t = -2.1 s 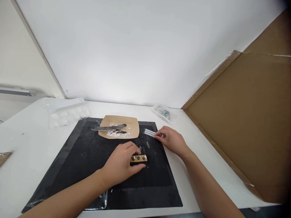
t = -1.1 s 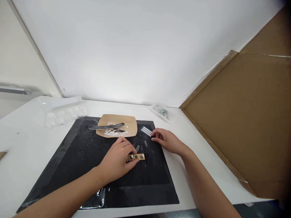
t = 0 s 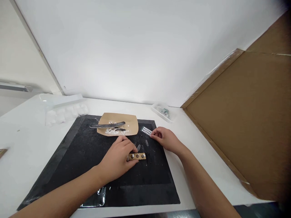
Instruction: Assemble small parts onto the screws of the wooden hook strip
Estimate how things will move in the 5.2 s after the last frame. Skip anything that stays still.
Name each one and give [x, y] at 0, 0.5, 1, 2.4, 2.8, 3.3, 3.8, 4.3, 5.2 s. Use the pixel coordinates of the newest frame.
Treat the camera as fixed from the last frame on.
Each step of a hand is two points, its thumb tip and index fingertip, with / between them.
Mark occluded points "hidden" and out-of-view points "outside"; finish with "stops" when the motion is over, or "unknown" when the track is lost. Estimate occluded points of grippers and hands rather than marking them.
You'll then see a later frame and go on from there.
left hand: [137, 160]/[137, 154] [137, 166]/[135, 152] [137, 168]/[136, 152] [141, 153]/[144, 154] [139, 148]/[141, 149] [140, 148]/[141, 149] [136, 146]/[138, 145] [138, 158]/[139, 155] [136, 156]/[138, 155]
right hand: [151, 135]/[152, 137] [151, 135]/[152, 137] [152, 135]/[153, 137] [144, 151]/[147, 154] [142, 149]/[142, 148] [142, 147]/[142, 149] [143, 146]/[143, 148] [143, 158]/[144, 158] [143, 157]/[142, 158]

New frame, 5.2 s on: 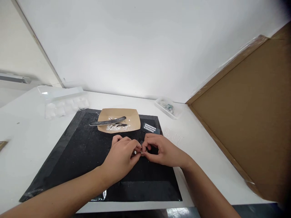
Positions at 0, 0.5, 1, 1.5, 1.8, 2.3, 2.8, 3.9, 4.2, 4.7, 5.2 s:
left hand: [138, 152]/[140, 152] [138, 151]/[140, 151] [138, 152]/[140, 151] [138, 151]/[140, 151] [137, 152]/[139, 151] [143, 156]/[142, 155] [141, 152]/[143, 155] [138, 154]/[140, 151] [136, 156]/[137, 152] [132, 152]/[134, 152] [133, 149]/[137, 145]
right hand: [146, 153]/[145, 154] [144, 152]/[144, 153] [143, 151]/[144, 151] [140, 149]/[143, 151] [141, 143]/[142, 147] [153, 134]/[150, 121] [149, 138]/[150, 119] [147, 139]/[143, 144] [145, 144]/[146, 146] [150, 136]/[143, 132] [143, 157]/[139, 144]

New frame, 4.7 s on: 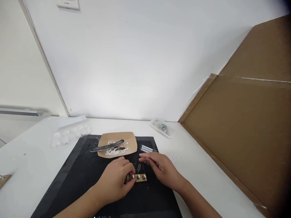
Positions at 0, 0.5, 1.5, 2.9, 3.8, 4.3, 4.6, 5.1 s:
small metal stud with white top: [133, 177] [133, 174] [132, 158] [135, 165] [136, 167] [136, 165] [135, 163] [136, 166]
left hand: [131, 177]/[133, 177] [132, 174]/[135, 169] [130, 159]/[128, 159] [133, 167]/[137, 167] [132, 167]/[135, 167] [130, 165]/[133, 166] [129, 164]/[132, 164] [132, 168]/[136, 166]
right hand: [146, 158]/[139, 155] [141, 182]/[137, 167] [133, 169]/[130, 162] [137, 164]/[133, 166] [136, 166]/[134, 166] [135, 168]/[134, 168] [136, 166]/[132, 162] [137, 170]/[139, 176]

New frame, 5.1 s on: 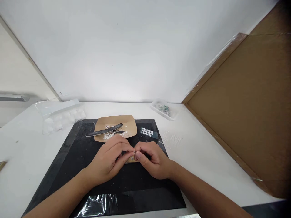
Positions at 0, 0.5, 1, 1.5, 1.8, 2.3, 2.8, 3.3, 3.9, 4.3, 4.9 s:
left hand: [130, 153]/[134, 151] [131, 151]/[137, 149] [132, 152]/[137, 150] [131, 153]/[136, 151] [130, 153]/[134, 152] [130, 155]/[135, 153] [131, 151]/[134, 151] [130, 151]/[130, 157] [128, 155]/[126, 162] [131, 157]/[132, 159] [131, 153]/[134, 153]
right hand: [136, 155]/[138, 161] [137, 152]/[140, 157] [137, 153]/[139, 157] [136, 153]/[138, 158] [135, 156]/[136, 160] [133, 155]/[137, 159] [132, 149]/[133, 158] [131, 152]/[134, 162] [130, 154]/[133, 164] [133, 150]/[137, 164] [133, 150]/[130, 158]

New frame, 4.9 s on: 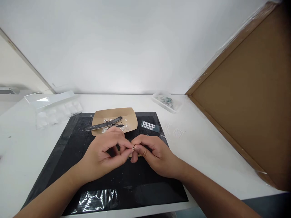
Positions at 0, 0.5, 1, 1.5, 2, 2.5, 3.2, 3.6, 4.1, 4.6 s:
left hand: [130, 149]/[134, 150] [130, 151]/[134, 143] [129, 148]/[133, 145] [128, 151]/[132, 153] [132, 155]/[138, 146] [131, 146]/[134, 142] [128, 148]/[132, 146] [129, 149]/[133, 149] [128, 149]/[133, 150] [128, 152]/[132, 153]
right hand: [133, 146]/[130, 154] [134, 146]/[129, 146] [134, 147]/[133, 147] [134, 157]/[132, 153] [137, 149]/[140, 153] [137, 146]/[136, 147] [137, 146]/[138, 152] [137, 147]/[138, 152] [138, 147]/[139, 154] [137, 150]/[140, 156]

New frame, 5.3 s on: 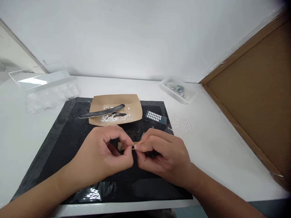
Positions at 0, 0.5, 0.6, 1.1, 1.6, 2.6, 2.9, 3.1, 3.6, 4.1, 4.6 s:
small metal stud with white top: [134, 147] [134, 147] [134, 147] [136, 147] [137, 148] [137, 138] [137, 136] [136, 134] [138, 140] [135, 144] [134, 145]
left hand: [129, 149]/[132, 151] [132, 151]/[132, 151] [133, 152]/[132, 151] [137, 150]/[134, 150] [138, 152]/[138, 153] [134, 142]/[138, 143] [134, 140]/[137, 138] [135, 147]/[136, 134] [133, 154]/[132, 142] [129, 148]/[128, 146] [128, 147]/[129, 145]
right hand: [140, 147]/[141, 155] [139, 149]/[139, 153] [139, 149]/[140, 153] [137, 152]/[143, 152] [139, 152]/[143, 152] [142, 142]/[139, 143] [140, 134]/[135, 131] [139, 134]/[136, 134] [139, 143]/[137, 142] [136, 146]/[135, 147] [137, 151]/[139, 145]

